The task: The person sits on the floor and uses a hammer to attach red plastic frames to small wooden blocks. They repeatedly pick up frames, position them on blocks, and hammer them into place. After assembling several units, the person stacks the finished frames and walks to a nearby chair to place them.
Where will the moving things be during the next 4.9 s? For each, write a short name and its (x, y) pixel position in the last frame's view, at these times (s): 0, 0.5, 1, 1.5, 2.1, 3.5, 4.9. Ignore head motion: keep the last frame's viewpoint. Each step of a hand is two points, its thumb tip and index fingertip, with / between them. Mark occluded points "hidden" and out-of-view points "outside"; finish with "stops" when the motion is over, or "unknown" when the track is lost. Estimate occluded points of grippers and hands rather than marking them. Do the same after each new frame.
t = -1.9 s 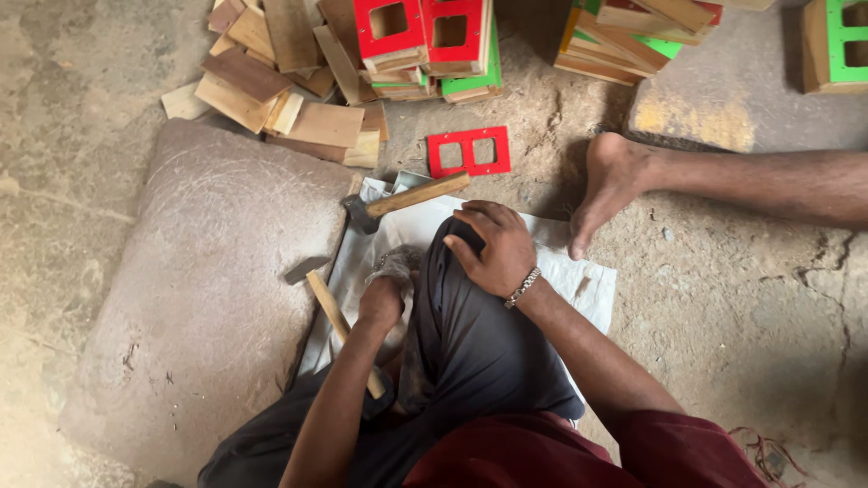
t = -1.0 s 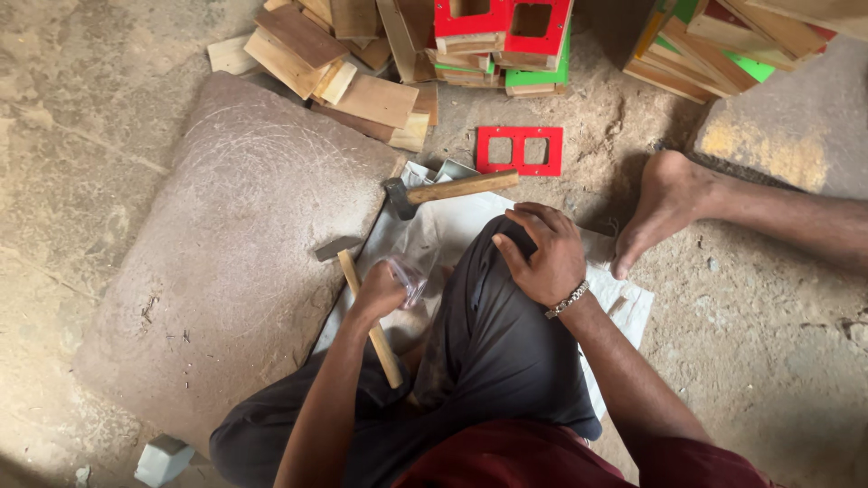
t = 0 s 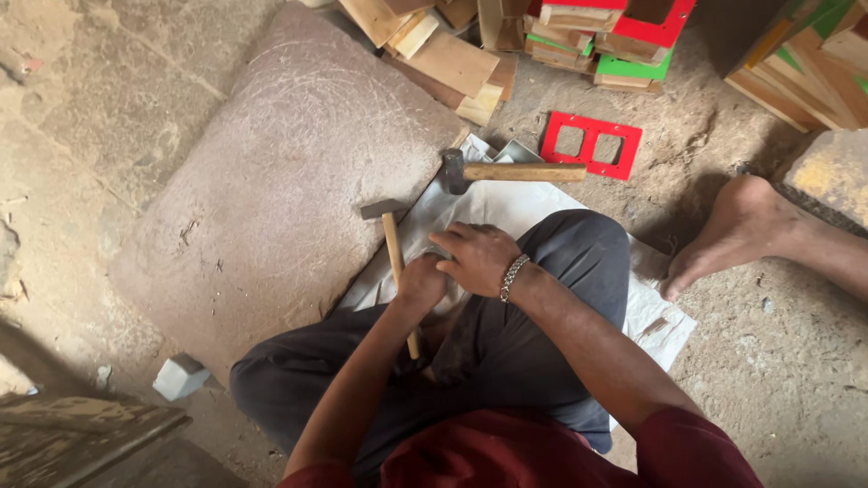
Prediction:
right hand: (442, 269)/(435, 235) (454, 287)/(446, 252) (454, 287)/(448, 254) (456, 287)/(448, 254) (455, 287)/(447, 254) (463, 290)/(462, 268) (460, 289)/(459, 263)

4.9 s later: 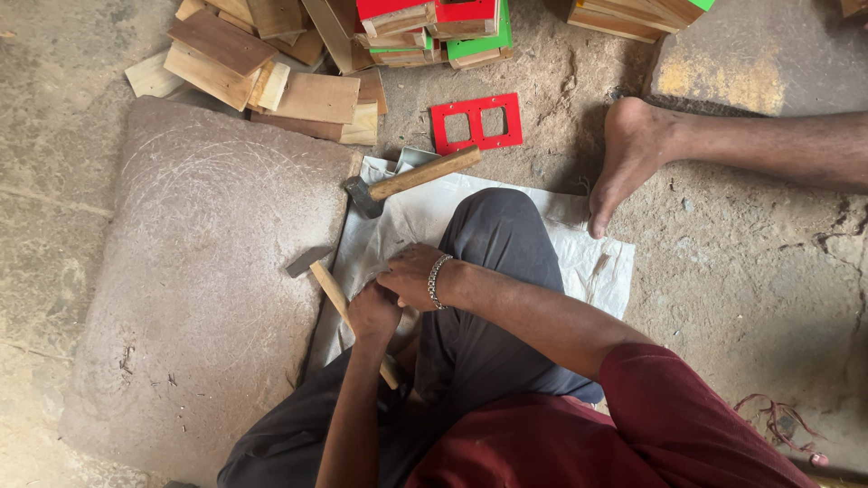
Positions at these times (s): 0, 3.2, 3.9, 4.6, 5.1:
stack of coloured plastic frames: hidden outside (585, 105) (551, 189) (535, 185)
left hand: (396, 289)/(389, 287) (395, 292)/(388, 300) (421, 219)/(413, 198) (515, 142)/(548, 147) (504, 148)/(535, 147)
right hand: (402, 308)/(393, 284) outside (610, 136)/(630, 122) (563, 249)/(584, 226) (539, 248)/(563, 218)

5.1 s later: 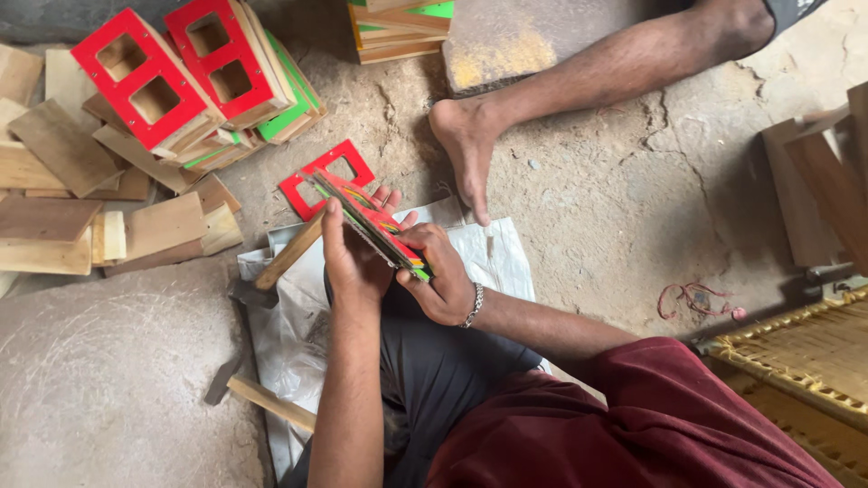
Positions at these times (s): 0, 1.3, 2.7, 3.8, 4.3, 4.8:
stack of coloured plastic frames: (369, 224) (346, 225) (281, 433) (285, 420) stops
left hand: (326, 206)/(363, 188) (326, 213)/(285, 191) (253, 444)/(237, 439) (257, 428)/(243, 425) stops
right hand: (394, 276)/(399, 242) (415, 261)/(390, 220) (311, 423)/(283, 407) (308, 393)/(294, 398) (303, 384)/(294, 389) (309, 391)/(295, 390)

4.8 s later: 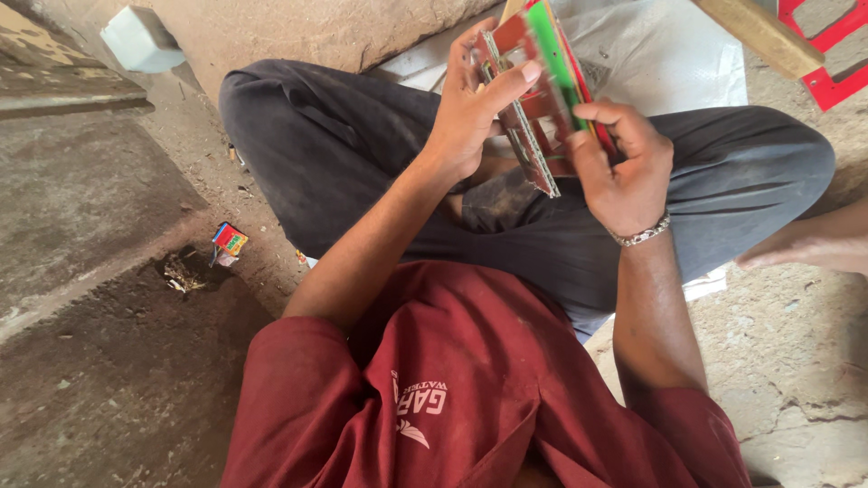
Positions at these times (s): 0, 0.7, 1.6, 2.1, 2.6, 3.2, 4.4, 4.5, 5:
red plastic frame with two openings: (830, 43) (830, 43) (830, 43) outside outside (528, 144) (527, 150) (528, 154) hidden
stack of coloured plastic frames: (534, 100) (536, 96) (509, 123) (509, 124) (544, 124) (503, 130) (523, 169) (524, 174) (528, 178)
left hand: (528, 73)/(493, 25) (526, 68)/(490, 20) (490, 66)/(509, 41) (498, 70)/(516, 36) (543, 85)/(550, 6) (493, 92)/(510, 30) (499, 88)/(548, 100) (507, 88)/(551, 100) (493, 89)/(534, 93)
right hand: (581, 133)/(582, 111) (583, 130)/(582, 110) (849, 90)/outside (821, 117)/(842, 113) (818, 164)/(834, 150) (523, 200)/(535, 187) (514, 212)/(554, 177) (518, 215)/(555, 179) (523, 201)/(560, 167)

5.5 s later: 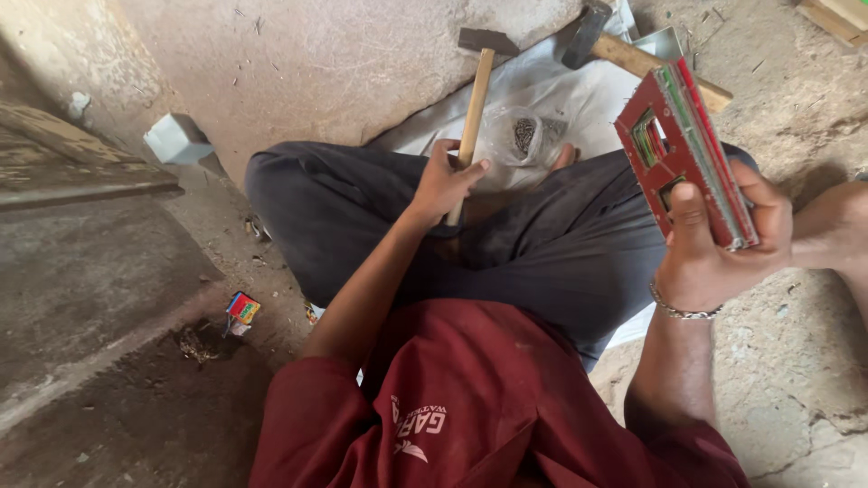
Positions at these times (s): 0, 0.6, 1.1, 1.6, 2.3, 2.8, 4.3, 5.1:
small hammer with pale wooden handle: (473, 115) (496, 107) (470, 111) (470, 111) (470, 111) (470, 111) (470, 111) hidden
stack of coloured plastic frames: (688, 156) (695, 165) (671, 147) (507, 212) (710, 321) outside hidden hidden
left hand: (485, 161)/(460, 145) (464, 150)/(462, 123) (506, 156)/(487, 115) (498, 187)/(530, 171) (710, 445)/(724, 130) (416, 57)/outside unknown
right hand: (685, 185)/(721, 177) (701, 189)/(731, 187) (673, 173)/(703, 161) (501, 243)/(528, 217) (618, 383)/(718, 301) (661, 64)/(682, 16) unknown

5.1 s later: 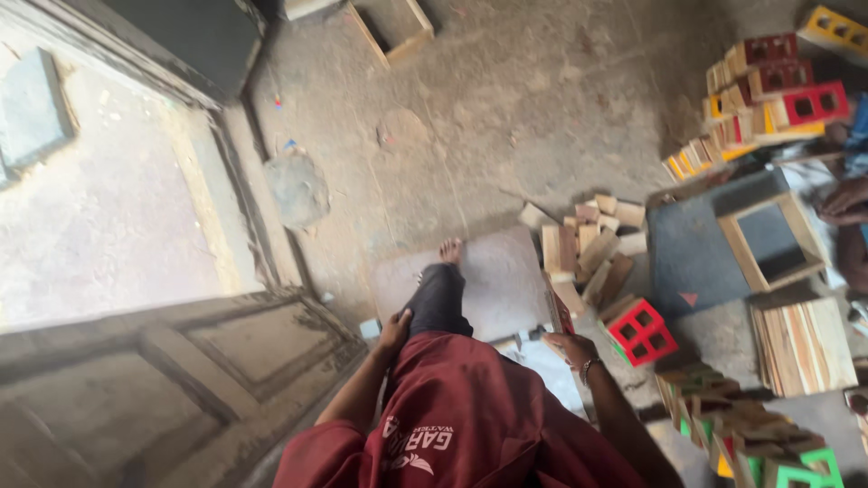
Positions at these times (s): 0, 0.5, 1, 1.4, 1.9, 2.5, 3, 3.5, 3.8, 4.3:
stack of coloured plastic frames: (560, 319) (582, 178) (602, 50) outside outside outside outside outside outside outside
left hand: (414, 301)/(410, 303) (403, 187)/(395, 198) (432, 76)/(419, 88) outside outside outside outside outside outside outside
right hand: (544, 329)/(552, 343) (568, 197)/(552, 190) (576, 43)/(583, 46) outside outside outside outside outside outside outside

